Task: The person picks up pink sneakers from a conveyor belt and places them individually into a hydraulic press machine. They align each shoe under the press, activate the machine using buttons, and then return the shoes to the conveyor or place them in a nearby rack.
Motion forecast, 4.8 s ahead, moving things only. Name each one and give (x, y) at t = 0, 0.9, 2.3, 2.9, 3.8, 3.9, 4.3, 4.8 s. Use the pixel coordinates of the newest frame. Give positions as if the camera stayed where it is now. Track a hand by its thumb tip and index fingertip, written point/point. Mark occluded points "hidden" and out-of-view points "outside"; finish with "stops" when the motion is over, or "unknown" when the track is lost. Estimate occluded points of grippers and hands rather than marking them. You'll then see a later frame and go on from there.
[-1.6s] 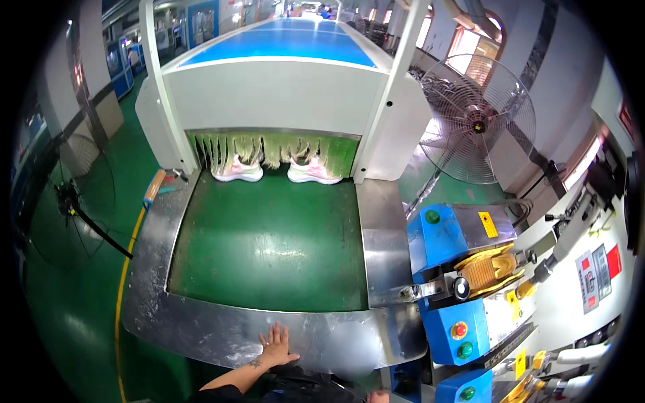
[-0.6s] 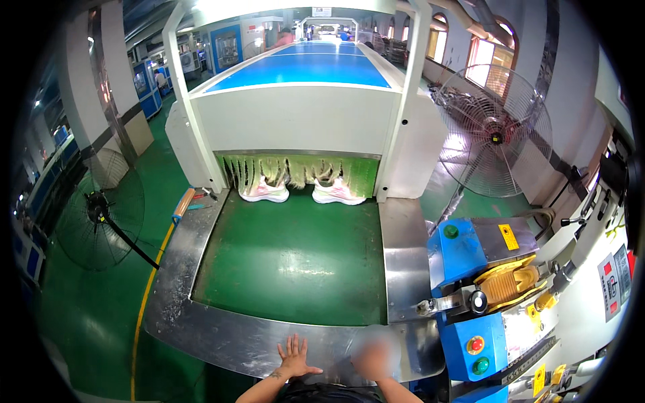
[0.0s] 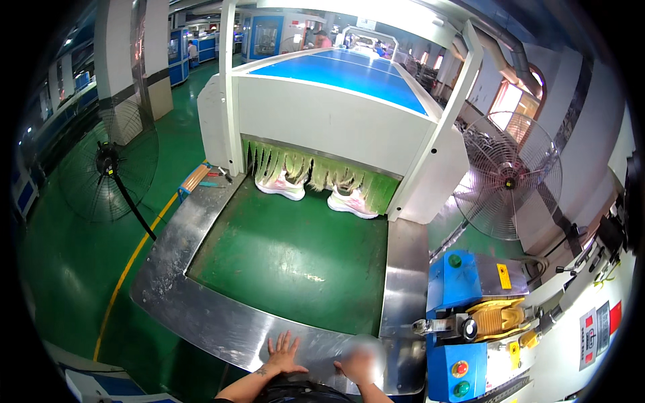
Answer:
right hand: (342, 360)/(361, 348) (329, 362)/(356, 347) (330, 369)/(362, 357) (326, 366)/(355, 355) (324, 366)/(355, 352) (323, 365)/(354, 350) (324, 365)/(356, 352) (332, 370)/(365, 357)

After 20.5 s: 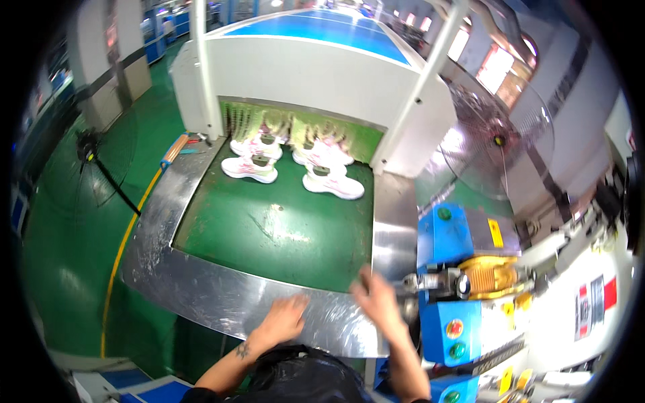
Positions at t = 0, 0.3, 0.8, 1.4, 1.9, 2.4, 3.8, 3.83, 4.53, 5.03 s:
pink and white sneaker: (249, 169) (249, 169) (249, 169) (242, 186) (341, 293) outside outside outside outside outside
left hand: (301, 318)/(306, 299) (283, 346)/(278, 337) (248, 246)/(239, 235) (238, 240)/(230, 227) (300, 277)/(315, 262) outside/(408, 400) outside outside outside outside
right hand: (355, 287)/(364, 268) (321, 360)/(316, 346) (280, 234)/(294, 217) (243, 191)/(259, 192) (332, 317)/(333, 320) outside outside outside outside outside

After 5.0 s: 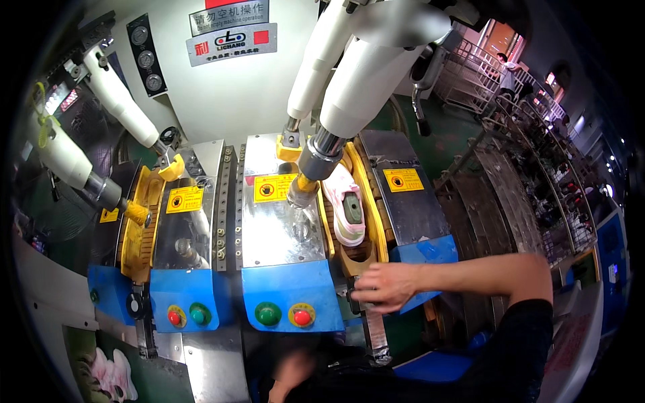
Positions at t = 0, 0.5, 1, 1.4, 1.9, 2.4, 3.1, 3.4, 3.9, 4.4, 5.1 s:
black crank handwheel: (377, 296) (391, 294) (380, 304) (378, 285) (395, 294) (376, 301) (381, 299) (371, 295) (380, 293) (388, 298) (388, 293)
left hand: (312, 363)/(307, 353) (294, 356)/(292, 352) (273, 370)/(274, 367) (274, 351)/(275, 348) (284, 356)/(285, 353) (269, 371)/(270, 366) (277, 361)/(278, 358) (276, 356)/(276, 353) (279, 355)/(282, 352) (273, 367)/(276, 363) (259, 353)/(259, 349)
right hand: (373, 307)/(357, 296) (362, 253)/(364, 251) (356, 310)/(350, 304) (359, 283)/(356, 269) (375, 253)/(380, 253) (362, 304)/(357, 297) (358, 268)/(358, 263) (358, 297)/(350, 283) (356, 295)/(356, 289) (358, 272)/(361, 267) (373, 254)/(372, 249)

